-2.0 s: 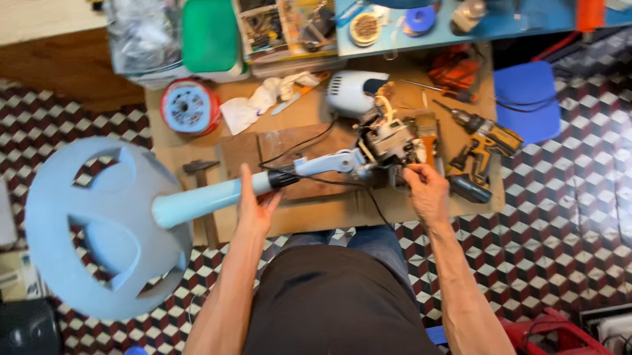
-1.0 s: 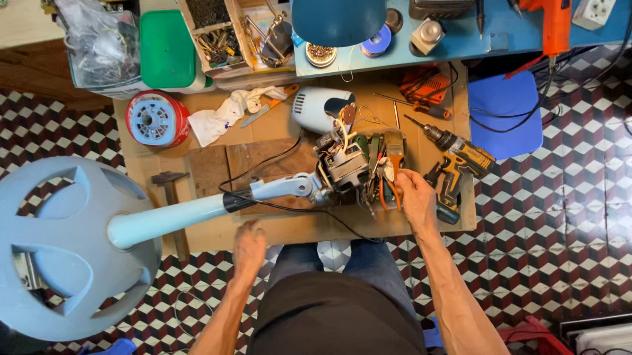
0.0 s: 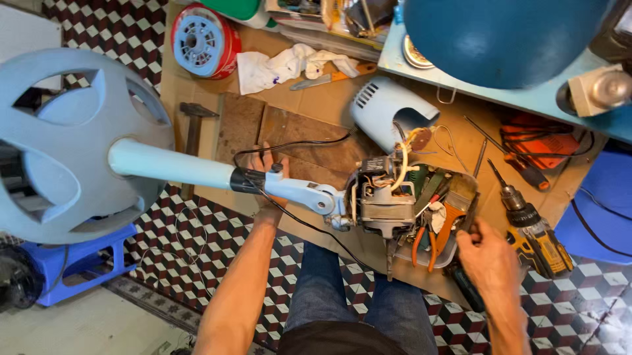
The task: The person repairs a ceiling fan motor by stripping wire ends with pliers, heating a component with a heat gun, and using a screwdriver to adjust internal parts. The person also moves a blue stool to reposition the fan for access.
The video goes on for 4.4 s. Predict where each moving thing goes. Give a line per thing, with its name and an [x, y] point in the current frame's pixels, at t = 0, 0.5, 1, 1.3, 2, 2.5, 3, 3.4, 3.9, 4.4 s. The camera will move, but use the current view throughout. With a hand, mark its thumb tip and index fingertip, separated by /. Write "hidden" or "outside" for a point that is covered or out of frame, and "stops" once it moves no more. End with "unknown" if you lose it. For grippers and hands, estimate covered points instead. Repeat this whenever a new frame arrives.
light blue pedestal fan: [193, 169] [193, 169] [193, 169] [193, 169] [193, 169] [179, 230] [207, 342] stops
thin metal tweezers: [450, 146] [450, 146] [444, 163] [435, 157] [525, 326] outside [417, 298] [408, 307] outside outside
large wooden board: [308, 153] [301, 165] [306, 164] [311, 170] [302, 197] stops
left hand: [284, 159]/[263, 144] [279, 154]/[256, 150] [288, 156]/[262, 150] [292, 163]/[267, 156] [330, 281]/[324, 263] [318, 289]/[333, 229] [202, 268]/[199, 257] [274, 294]/[273, 278] [196, 318]/[227, 301] [198, 351]/[202, 330]
right hand: [464, 229]/[477, 225] [473, 178]/[474, 169] [445, 171]/[453, 170] [445, 169]/[450, 169] [513, 313]/[505, 298] outside [437, 288]/[425, 278] [412, 304]/[436, 282] [239, 346]/[239, 333] outside

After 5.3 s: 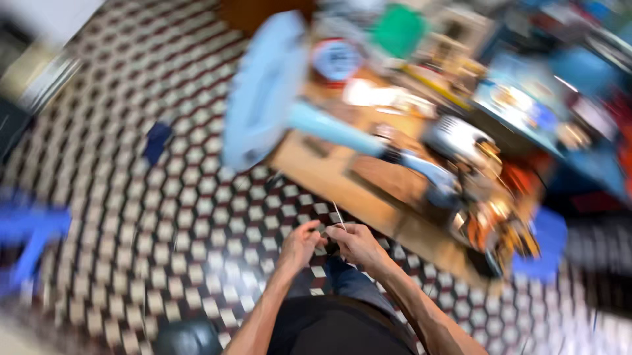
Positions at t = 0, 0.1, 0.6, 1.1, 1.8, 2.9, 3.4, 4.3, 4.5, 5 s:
light blue pedestal fan: [346, 133] [346, 133] [346, 133] [346, 133] [346, 133] [346, 133] [346, 133] outside outside outside
blue plastic stool: [541, 245] [541, 245] [541, 245] [541, 245] [568, 197] [398, 258] [298, 195] [307, 137] stops
thin metal tweezers: [341, 219] [387, 233] outside hidden hidden hidden hidden [385, 119] [379, 129] [382, 128]
left hand: [316, 235]/[316, 223] [345, 242]/[348, 227] [436, 285]/[437, 270] [464, 284]/[454, 277] [459, 281]/[447, 276] [368, 256]/[358, 260] [265, 193]/[258, 206] [294, 3]/outside outside [271, 12]/[265, 22]
right hand: [329, 229]/[330, 241] [375, 232]/[359, 239] [504, 351]/[489, 338] [604, 248]/[590, 248] [584, 226]/[571, 225] [443, 238]/[432, 246] [338, 169]/[330, 177] [377, 118]/[369, 126] [371, 131]/[366, 139] [373, 126]/[367, 134]

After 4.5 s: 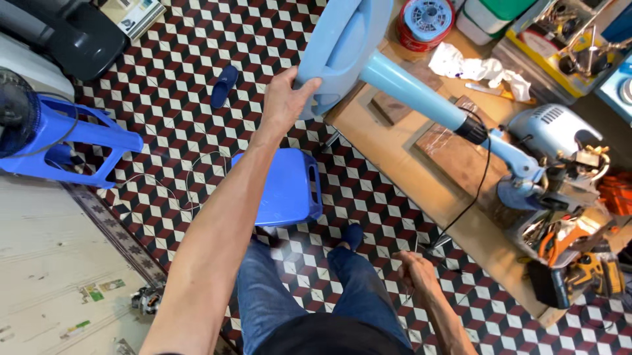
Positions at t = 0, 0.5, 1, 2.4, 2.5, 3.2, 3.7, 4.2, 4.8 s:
light blue pedestal fan: [427, 101] [402, 148] [392, 213] [481, 235] [488, 231] [540, 232] stops
thin metal tweezers: [415, 251] [418, 250] [433, 268] [579, 279] [577, 276] [552, 251] stops
left hand: [317, 81]/[310, 75] [287, 127]/[279, 131] [282, 241]/[280, 241] [543, 256]/[531, 246] [540, 253]/[528, 244] [525, 236]/[522, 230] [526, 238]/[524, 231] [525, 238]/[519, 231] [530, 239]/[521, 231]
right hand: [402, 253]/[393, 256] [407, 246]/[397, 249] [417, 270]/[411, 269] [581, 289]/[564, 275] [578, 284]/[561, 271] [562, 259]/[546, 244] [564, 262]/[559, 244] [559, 260]/[548, 242] [557, 262]/[551, 244]

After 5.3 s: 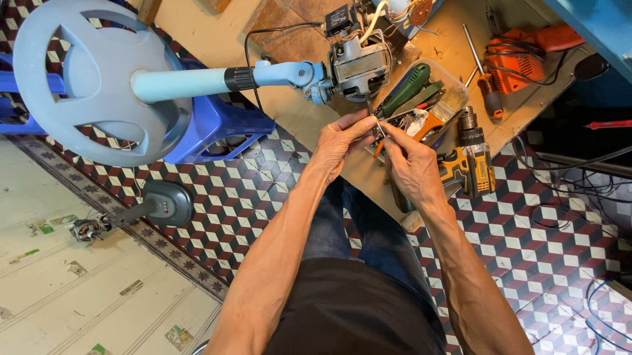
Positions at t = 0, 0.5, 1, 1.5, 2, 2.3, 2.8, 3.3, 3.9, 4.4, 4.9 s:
thin metal tweezers: [381, 132] [378, 132] [376, 129] [370, 127] [373, 128] [374, 125] [371, 125] [371, 124] [371, 125] [372, 123] [371, 119]
right hand: [387, 142]/[380, 124] [383, 141]/[378, 123] [381, 142]/[376, 120] [380, 142]/[373, 121] [381, 142]/[375, 120] [381, 141]/[375, 121] [379, 139]/[373, 120] [378, 136]/[372, 117] [377, 138]/[371, 119] [377, 135]/[371, 115] [374, 131]/[370, 114]

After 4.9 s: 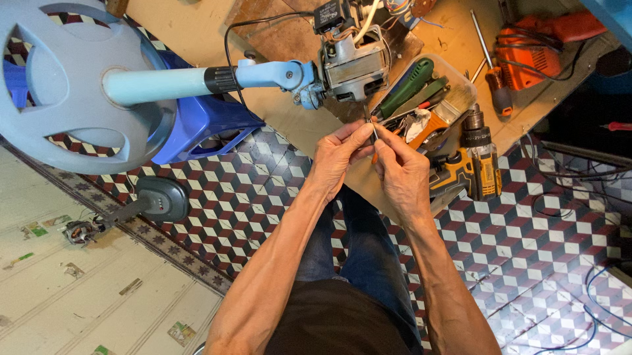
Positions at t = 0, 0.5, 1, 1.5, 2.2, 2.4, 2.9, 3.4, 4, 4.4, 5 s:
left hand: [364, 131]/[371, 126] [364, 130]/[369, 123] [362, 128]/[369, 125] [368, 126]/[376, 124] [370, 128]/[378, 127] [369, 127]/[378, 126] [375, 129]/[387, 122] [374, 133]/[386, 129] [368, 136]/[380, 127] [368, 139]/[380, 127] [366, 140]/[376, 133]
right hand: [378, 146]/[373, 126] [381, 146]/[375, 129] [382, 143]/[374, 126] [378, 144]/[382, 122] [378, 148]/[386, 125] [383, 150]/[385, 129] [389, 151]/[388, 125] [396, 139]/[382, 118] [382, 145]/[375, 124] [379, 149]/[374, 126] [376, 146]/[383, 143]

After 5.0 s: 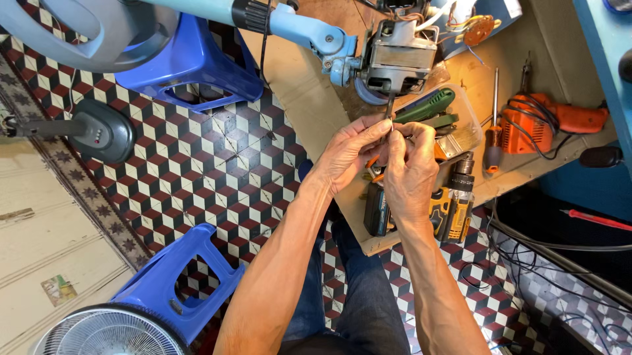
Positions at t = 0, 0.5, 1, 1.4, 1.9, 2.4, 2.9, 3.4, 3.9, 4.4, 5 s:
thin metal tweezers: [391, 133] [388, 145] [393, 143] [387, 126] [387, 105] [388, 97] [386, 98] [383, 102] [378, 96] [365, 122] [442, 183]
left hand: [380, 126]/[389, 124] [380, 126]/[387, 119] [382, 129]/[392, 121] [381, 110]/[385, 110] [380, 82]/[385, 92] [382, 75]/[388, 85] [384, 74]/[388, 86] [380, 80]/[382, 92] [370, 82]/[374, 94] [370, 81]/[372, 92] outside
right hand: [392, 134]/[398, 134] [389, 156]/[382, 152] [389, 154]/[392, 146] [383, 142]/[378, 140] [385, 122]/[379, 120] [382, 113]/[383, 110] [379, 114]/[378, 116] [376, 115]/[379, 117] [373, 109]/[373, 113] [367, 140]/[373, 139] [441, 180]/[432, 182]

